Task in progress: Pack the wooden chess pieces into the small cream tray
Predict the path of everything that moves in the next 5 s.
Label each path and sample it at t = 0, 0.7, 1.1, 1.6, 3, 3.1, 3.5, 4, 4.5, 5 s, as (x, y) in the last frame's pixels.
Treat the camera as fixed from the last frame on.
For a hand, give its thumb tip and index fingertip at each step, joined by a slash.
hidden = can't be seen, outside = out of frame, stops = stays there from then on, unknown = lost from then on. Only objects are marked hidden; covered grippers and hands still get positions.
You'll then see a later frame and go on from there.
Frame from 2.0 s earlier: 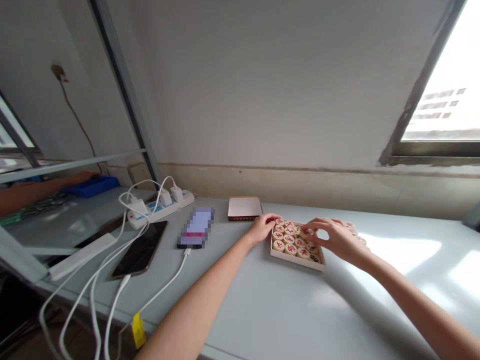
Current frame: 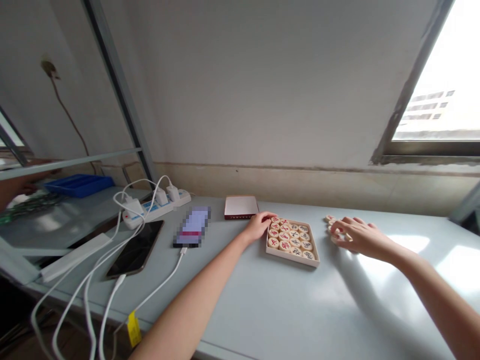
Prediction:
round wooden chess piece: hidden (286, 228) (301, 216) hidden hidden hidden hidden hidden hidden hidden
round wooden chess piece: hidden hidden hidden hidden (303, 221) (314, 225) hidden hidden hidden hidden
right hand: (332, 238)/(329, 233) (292, 227)/(280, 217) (301, 216)/(300, 214) (299, 230)/(287, 221) (304, 226)/(302, 224) (315, 225)/(313, 223) (313, 221)/(310, 209) (316, 224)/(312, 215) (326, 225)/(317, 221) (299, 244)/(287, 236)

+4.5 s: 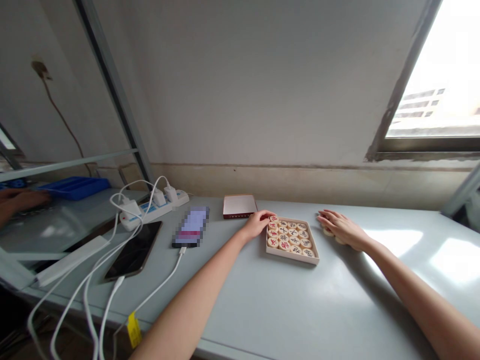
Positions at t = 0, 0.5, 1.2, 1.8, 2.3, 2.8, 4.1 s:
round wooden chess piece: (284, 245) (285, 243) (317, 232) (329, 238) hidden hidden hidden
round wooden chess piece: hidden hidden (273, 226) (273, 226) (273, 219) (308, 216) hidden
right hand: (323, 222)/(315, 218) (297, 241)/(286, 233) (318, 238)/(313, 230) (321, 233)/(312, 227) (276, 221)/(273, 217) (307, 214)/(309, 214) (313, 221)/(307, 214)

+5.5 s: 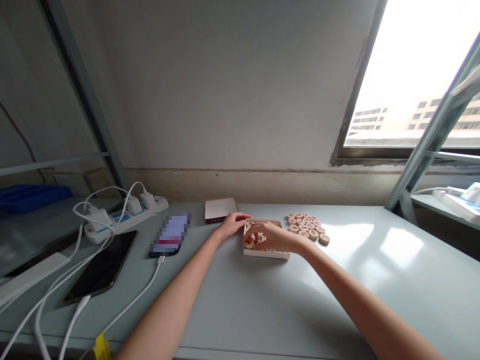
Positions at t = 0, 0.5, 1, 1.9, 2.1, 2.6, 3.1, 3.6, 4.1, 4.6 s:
round wooden chess piece: (249, 243) (289, 230) (294, 238) hidden hidden hidden hidden hidden hidden hidden
round wooden chess piece: hidden hidden hidden hidden (275, 229) (275, 230) (279, 228) (284, 217) (298, 219) hidden
right hand: (255, 247)/(244, 244) (295, 237)/(286, 228) (288, 221)/(278, 215) (302, 219)/(298, 211) (301, 215)/(300, 208) (276, 226)/(271, 227) (277, 228)/(278, 227) (285, 215)/(285, 216) (296, 216)/(294, 218) (278, 239)/(276, 235)

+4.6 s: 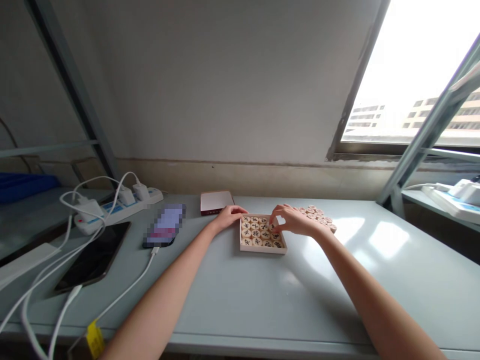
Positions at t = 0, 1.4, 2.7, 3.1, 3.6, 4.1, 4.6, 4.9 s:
handful of wooden chess pieces: (276, 232) (274, 238) (275, 241) (273, 242) (303, 220) (302, 220) (303, 220) hidden
right hand: (273, 230)/(271, 226) (275, 239)/(272, 233) (276, 251)/(274, 248) (278, 250)/(274, 243) (301, 226)/(302, 225) (300, 225)/(301, 224) (302, 224)/(304, 223) (277, 217)/(271, 216)

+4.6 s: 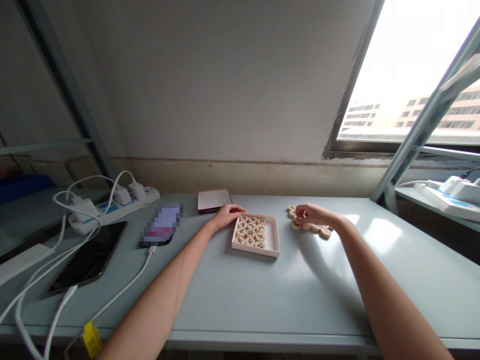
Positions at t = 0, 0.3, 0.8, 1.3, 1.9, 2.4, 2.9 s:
round wooden chess piece: (259, 221) (259, 221) (263, 211) hidden hidden hidden hidden
round wooden chess piece: hidden hidden (259, 229) (259, 229) (266, 217) hidden hidden
round wooden chess piece: hidden hidden hidden hidden (260, 236) (260, 236) (273, 215)
right hand: (298, 221)/(300, 221) (274, 215)/(268, 213) (265, 214)/(264, 210) (273, 211)/(267, 207) (267, 219)/(265, 216) (271, 223)/(265, 219) (275, 222)/(271, 218)

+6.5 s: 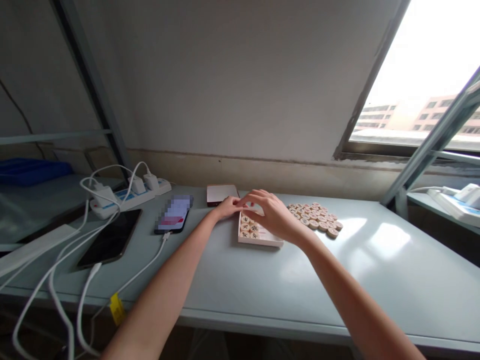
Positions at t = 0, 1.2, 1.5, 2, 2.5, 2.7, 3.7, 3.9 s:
round wooden chess piece: hidden (253, 215) (273, 203) (277, 209) hidden hidden hidden hidden
round wooden chess piece: hidden hidden (254, 222) (254, 222) (254, 221) (259, 219) (285, 210) (285, 209)
right hand: (247, 217)/(239, 213) (254, 213)/(253, 213) (276, 202)/(274, 203) (278, 207)/(276, 207) (260, 223)/(253, 219) (261, 221)/(260, 217) (289, 212)/(287, 210) (287, 212)/(286, 209)

